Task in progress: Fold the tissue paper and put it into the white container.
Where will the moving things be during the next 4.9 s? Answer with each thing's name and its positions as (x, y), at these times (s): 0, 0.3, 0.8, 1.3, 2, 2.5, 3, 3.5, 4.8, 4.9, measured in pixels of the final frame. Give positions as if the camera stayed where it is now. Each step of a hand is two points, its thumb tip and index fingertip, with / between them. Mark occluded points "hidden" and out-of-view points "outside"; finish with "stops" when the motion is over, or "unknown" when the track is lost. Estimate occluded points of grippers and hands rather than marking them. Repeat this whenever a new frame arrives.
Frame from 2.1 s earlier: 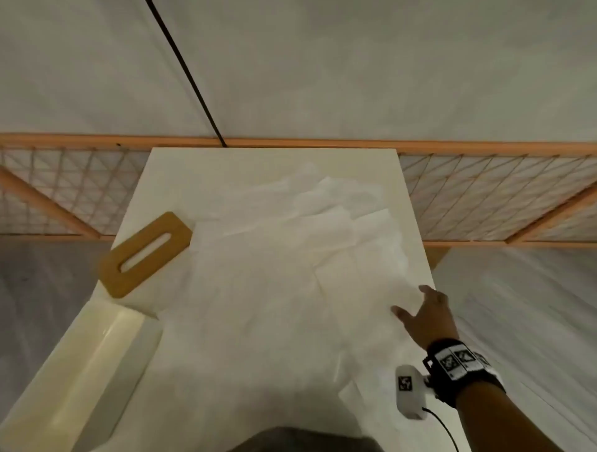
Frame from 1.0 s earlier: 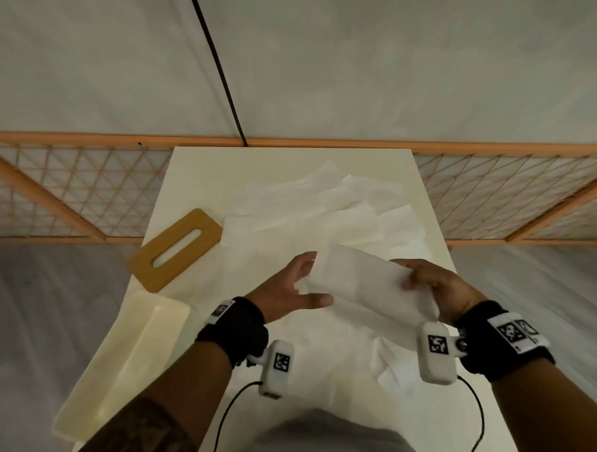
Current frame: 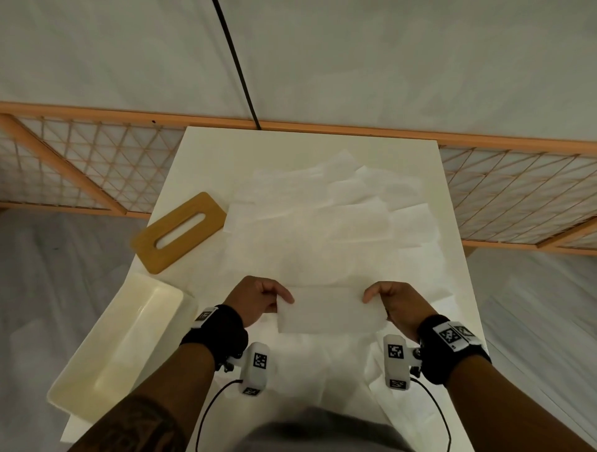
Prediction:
white tissue sheet: (331, 309) (328, 309) (317, 312) (320, 317) (315, 316) hidden hidden hidden hidden hidden
white tissue sheet: hidden hidden hidden (315, 266) (306, 252) (335, 268) (318, 279) (326, 309) (319, 313) (315, 313)
left hand: (278, 302)/(290, 304) (273, 293)/(285, 293) (283, 305)/(282, 300) (284, 307)/(284, 302) (286, 308)/(284, 303) (290, 247)/(301, 261) (278, 268)/(283, 258) (278, 288)/(293, 296) (291, 302)/(296, 293) (290, 302)/(294, 293)
right hand: (380, 304)/(364, 305) (383, 298)/(363, 291) (326, 265)/(335, 261) (322, 275)/(349, 261) (323, 256)/(327, 253) (356, 258)/(341, 255) (358, 274)/(350, 263) (375, 275)/(361, 290) (324, 263)/(334, 241) (313, 259)/(328, 242)

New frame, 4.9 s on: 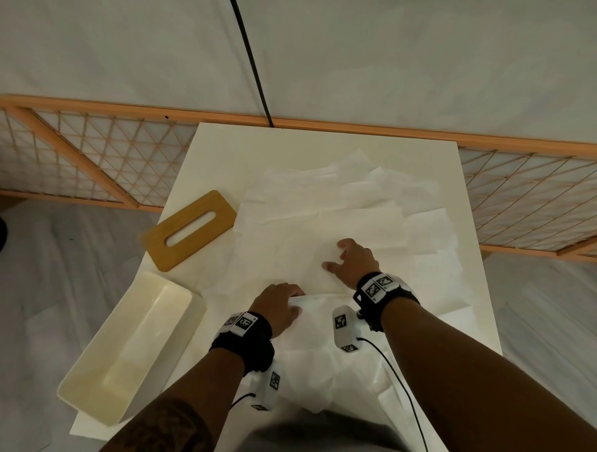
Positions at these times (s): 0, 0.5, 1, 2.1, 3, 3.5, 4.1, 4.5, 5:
white tissue sheet: (324, 320) (331, 322) (338, 324) hidden hidden hidden hidden hidden hidden
white tissue sheet: (312, 261) (327, 252) (348, 254) (334, 309) (331, 321) (332, 320) (332, 319) (333, 321) (334, 324)
white tissue sheet: hidden hidden hidden (343, 241) (343, 241) (345, 241) (357, 242) (368, 244) (352, 240)
left hand: (299, 306)/(302, 297) (299, 303)/(300, 297) (303, 233)/(314, 238) (297, 294)/(296, 291) (297, 316)/(296, 304) (297, 315)/(298, 302) (297, 314)/(296, 302) (297, 314)/(297, 301) (307, 279)/(299, 285)
right hand: (323, 263)/(339, 245) (353, 241)/(354, 239) (374, 243)/(361, 236) (377, 305)/(377, 288) (387, 251)/(409, 241) (398, 247)/(402, 250) (399, 240)/(412, 236) (410, 247)/(422, 244) (379, 228)/(380, 227)

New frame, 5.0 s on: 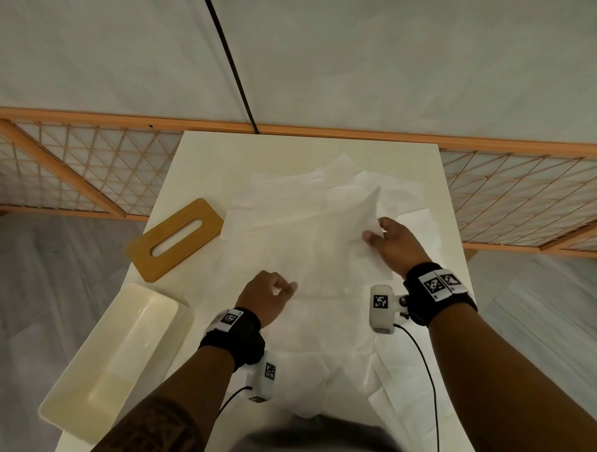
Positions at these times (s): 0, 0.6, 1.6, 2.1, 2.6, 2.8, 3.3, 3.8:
white tissue sheet: (338, 244) (320, 270) (324, 297) (322, 326) stops
white tissue sheet: hidden hidden hidden (315, 262) (315, 262) (315, 262) (318, 254) (331, 253)
left hand: (296, 284)/(288, 291) (292, 265)/(290, 254) (286, 288)/(287, 280) (283, 315)/(286, 310) (282, 321)/(294, 298) (282, 320)/(298, 295) (282, 318)/(298, 294) (302, 252)/(307, 254)
right hand: (364, 231)/(365, 230) (356, 255)/(343, 248) (369, 273)/(350, 274) (360, 319)/(362, 306) (360, 261)/(365, 248) (350, 253)/(356, 228) (354, 227)/(359, 231) (365, 242)/(354, 239)

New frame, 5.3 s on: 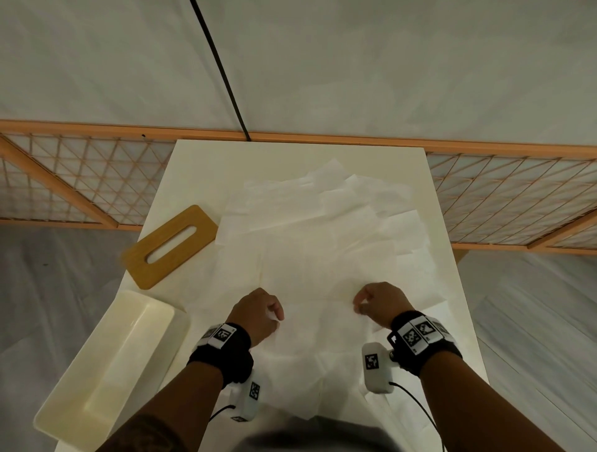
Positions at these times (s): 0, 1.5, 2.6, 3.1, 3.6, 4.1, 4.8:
white tissue sheet: hidden (317, 265) (333, 277) (317, 278) (311, 276) (317, 267) (315, 326)
left hand: (275, 325)/(279, 321) (292, 329)/(296, 318) (291, 235)/(298, 242) (280, 249)/(275, 237) (281, 263)/(279, 246) (280, 260)/(275, 260) (279, 327)/(275, 316)
right hand: (357, 307)/(356, 305) (341, 249)/(348, 249) (350, 261)/(333, 253) (351, 247)/(346, 243) (342, 269)/(342, 255) (347, 248)/(348, 248) (342, 314)/(352, 300)

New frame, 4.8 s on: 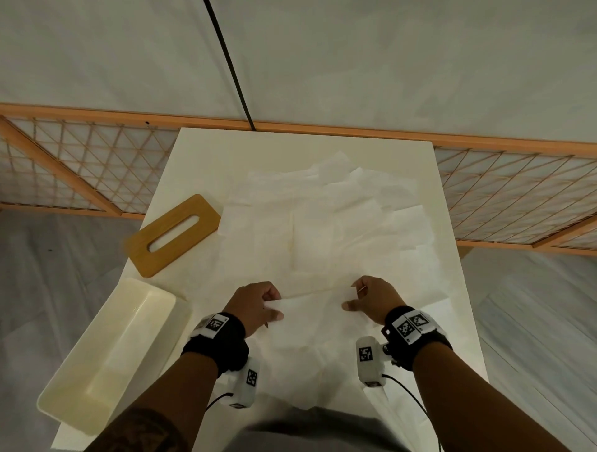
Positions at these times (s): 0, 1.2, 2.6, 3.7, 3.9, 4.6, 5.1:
white tissue sheet: (315, 319) (288, 323) (314, 318) hidden hidden hidden hidden
white tissue sheet: (312, 247) (311, 245) (326, 264) (308, 283) (308, 281) (313, 313) (317, 318)
left hand: (279, 318)/(275, 307) (282, 316)/(281, 299) (298, 272)/(305, 278) (275, 275)/(280, 266) (269, 275)/(276, 266) (277, 305)/(279, 305) (282, 322)/(278, 317)
right hand: (343, 307)/(354, 294) (305, 259)/(323, 255) (344, 249)/(341, 252) (346, 267)/(338, 264) (352, 275)/(342, 266) (349, 300)/(348, 297) (355, 308)/(359, 301)

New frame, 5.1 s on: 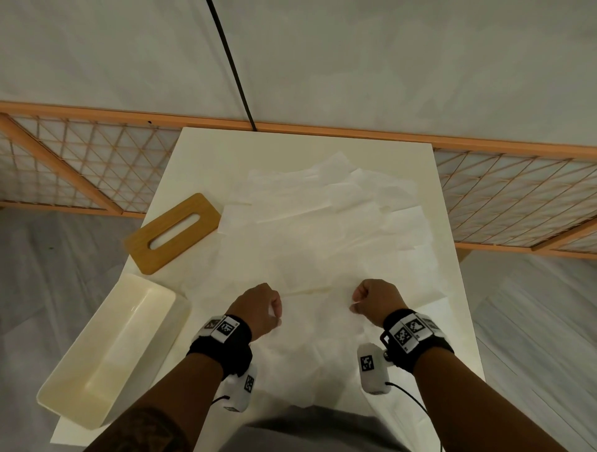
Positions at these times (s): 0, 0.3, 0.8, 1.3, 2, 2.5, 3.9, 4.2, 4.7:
white tissue sheet: (315, 317) (311, 317) (308, 306) (310, 306) (308, 313) (308, 313) (308, 313) (308, 313) hidden
white tissue sheet: hidden hidden (303, 233) (298, 234) (297, 237) (324, 248) (289, 259) (302, 270) (311, 296)
left hand: (281, 320)/(277, 315) (298, 316)/(288, 293) (288, 300)/(283, 287) (280, 294)/(279, 276) (263, 223)/(261, 235) (284, 235)/(279, 233) (251, 248)/(252, 241) (252, 269)/(263, 263) (270, 290)/(273, 287)
right hand: (353, 307)/(357, 300) (332, 302)/(323, 280) (335, 290)/(339, 287) (323, 210)/(338, 199) (326, 235)/(319, 230) (347, 242)/(336, 231) (332, 252)/(322, 244) (346, 269)/(336, 265) (347, 292)/(342, 284)

